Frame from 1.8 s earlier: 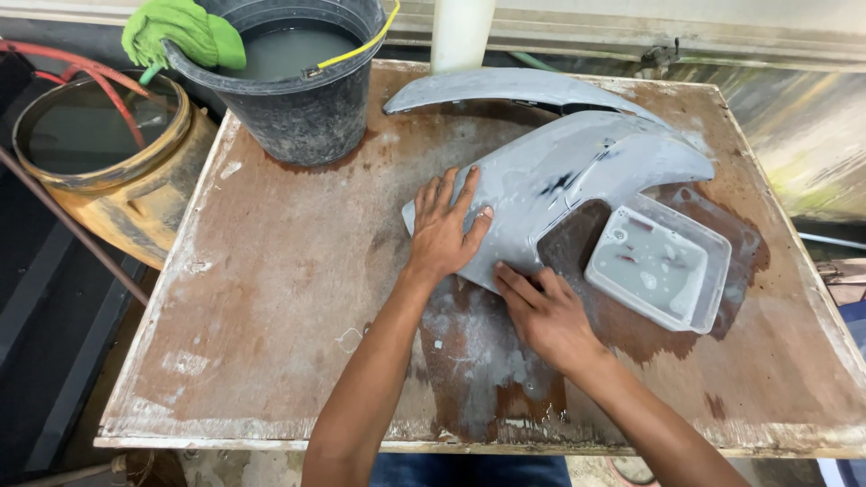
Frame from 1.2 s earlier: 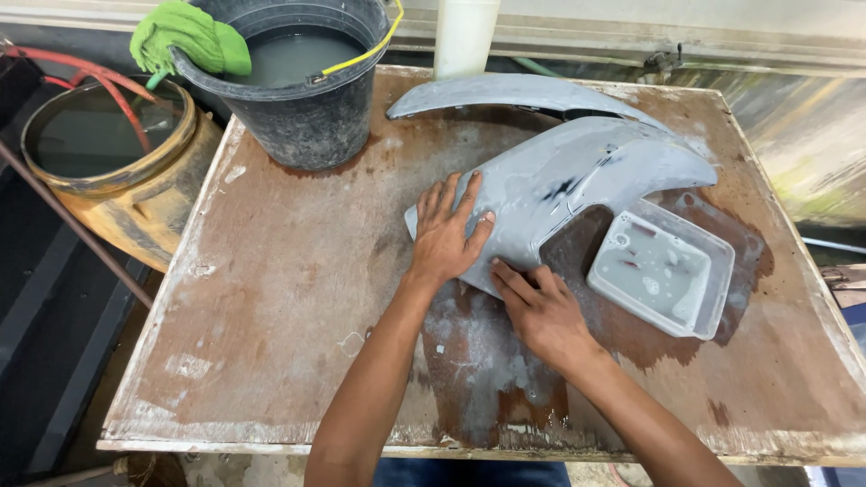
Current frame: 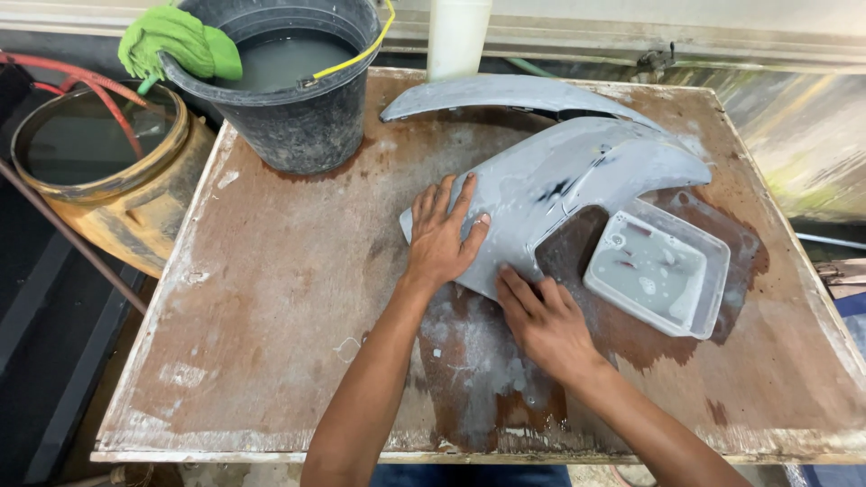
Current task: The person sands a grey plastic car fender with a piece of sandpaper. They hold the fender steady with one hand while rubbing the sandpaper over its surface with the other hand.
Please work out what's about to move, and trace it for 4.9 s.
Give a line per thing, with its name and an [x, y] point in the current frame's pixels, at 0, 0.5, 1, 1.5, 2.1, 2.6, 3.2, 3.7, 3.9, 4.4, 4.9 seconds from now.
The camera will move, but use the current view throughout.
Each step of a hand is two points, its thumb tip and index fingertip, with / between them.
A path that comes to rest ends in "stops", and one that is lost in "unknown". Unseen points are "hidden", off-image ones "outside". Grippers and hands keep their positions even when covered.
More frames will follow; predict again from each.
small dark piece of sandpaper: [510, 273] [504, 261] [498, 254] [497, 250] [500, 254] [502, 262] [505, 282] [514, 246] [512, 250] [515, 261] [516, 275]
right hand: [510, 297]/[499, 283] [483, 300]/[493, 264] [476, 295]/[489, 256] [473, 291]/[489, 252] [479, 302]/[493, 261] [483, 309]/[491, 268] [486, 339]/[489, 289] [499, 306]/[497, 261] [509, 300]/[493, 261] [514, 307]/[496, 277] [516, 305]/[504, 294]

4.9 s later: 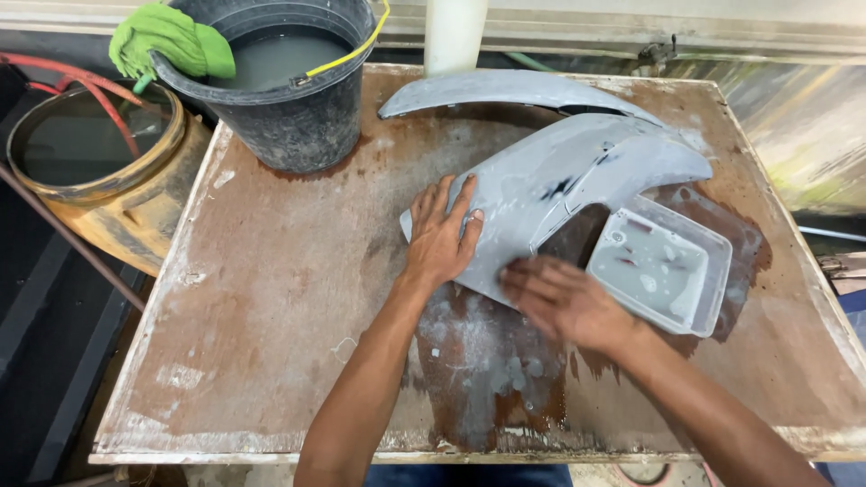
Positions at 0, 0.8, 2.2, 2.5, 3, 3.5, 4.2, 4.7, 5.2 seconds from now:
small dark piece of sandpaper: [514, 273] [541, 202] [526, 219] [501, 266] [507, 256] [512, 250] [503, 277] stops
right hand: [515, 303]/[503, 292] [531, 230]/[525, 220] [505, 257]/[509, 232] [487, 312]/[487, 267] [488, 305]/[490, 259] [489, 297]/[495, 254] [499, 301]/[491, 280] [494, 299]/[487, 288] [499, 295]/[491, 288]

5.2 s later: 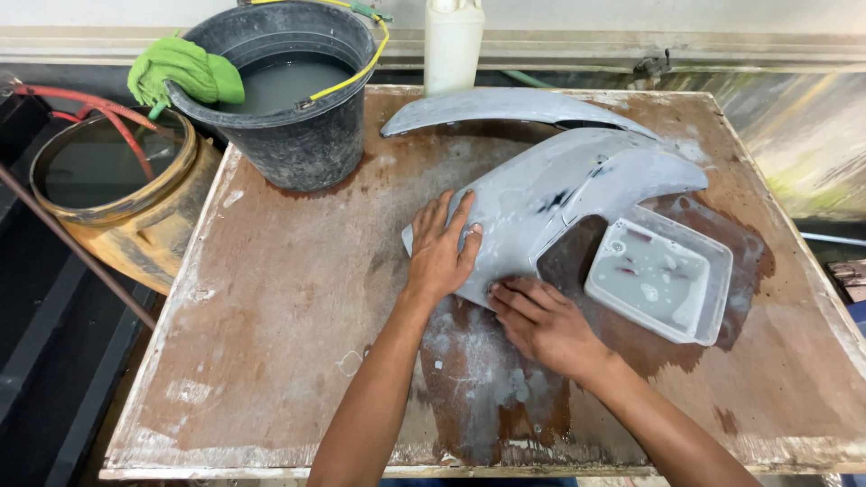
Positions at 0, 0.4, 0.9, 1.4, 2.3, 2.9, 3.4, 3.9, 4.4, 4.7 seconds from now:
small dark piece of sandpaper: [503, 287] [524, 238] [527, 228] [532, 219] [532, 214] [527, 225] [514, 241] [518, 242] [522, 232] [527, 223]
right hand: [500, 308]/[493, 300] [515, 264]/[507, 255] [520, 258]/[514, 249] [520, 253]/[514, 238] [524, 242]/[516, 236] [522, 255]/[511, 244] [509, 270]/[496, 257] [512, 267]/[502, 258] [512, 262]/[511, 259] [519, 251]/[519, 247]

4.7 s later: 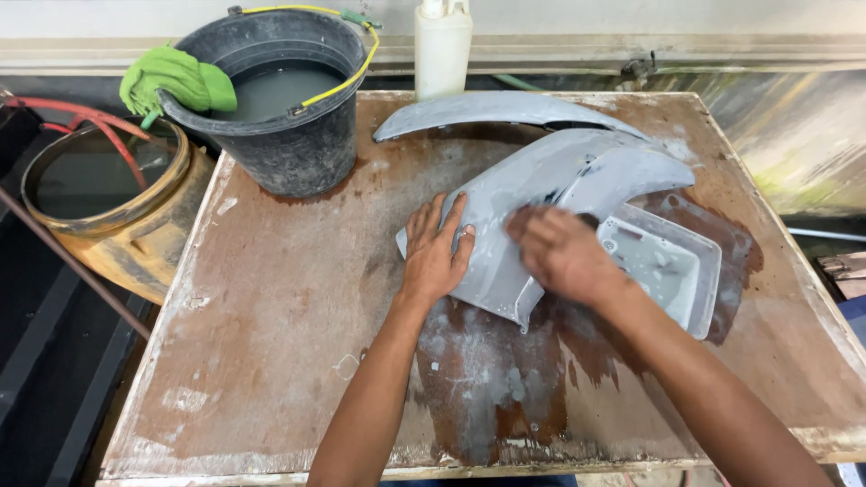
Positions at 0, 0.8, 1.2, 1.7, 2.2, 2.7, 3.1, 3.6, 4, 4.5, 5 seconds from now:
small dark piece of sandpaper: [522, 219] [502, 284] [519, 254] [526, 233] [511, 268] [514, 278] [517, 264] [521, 261] [521, 246] stops
right hand: [514, 247]/[515, 243] [509, 311]/[495, 302] [517, 279]/[510, 274] [518, 258]/[512, 248] [508, 295]/[499, 281] [513, 307]/[503, 290] [494, 300]/[504, 264] [483, 309]/[518, 259] [479, 288]/[514, 246] stops

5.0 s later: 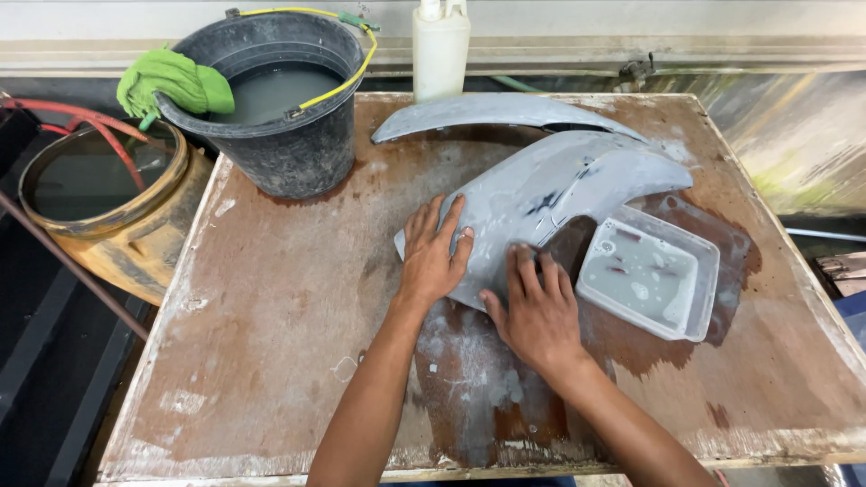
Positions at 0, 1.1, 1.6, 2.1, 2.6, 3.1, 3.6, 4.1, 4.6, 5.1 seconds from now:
small dark piece of sandpaper: [521, 252] [516, 272] [515, 254] [514, 242] [512, 223] [521, 221] [519, 228] [516, 237] [509, 245] [514, 225]
right hand: [481, 290]/[514, 252] [481, 311]/[509, 271] [481, 297]/[504, 254] [479, 288]/[502, 246] [477, 265]/[501, 223] [488, 266]/[506, 223] [495, 268]/[500, 240] [507, 263]/[500, 253] [502, 273]/[497, 260] [495, 277]/[496, 235]

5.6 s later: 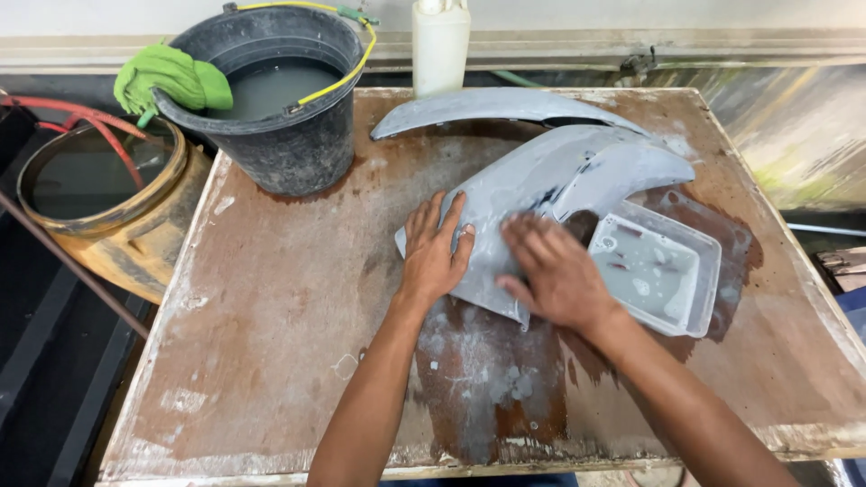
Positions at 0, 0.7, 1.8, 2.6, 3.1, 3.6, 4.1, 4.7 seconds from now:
small dark piece of sandpaper: [517, 223] [523, 210] [511, 263] [519, 244] [516, 260] [506, 282] stops
right hand: [493, 279]/[499, 226] [494, 267]/[504, 219] [495, 317]/[498, 274] [487, 295]/[502, 249] [493, 306]/[503, 260] [492, 326]/[495, 283] [486, 326]/[489, 282] [488, 328]/[486, 286]

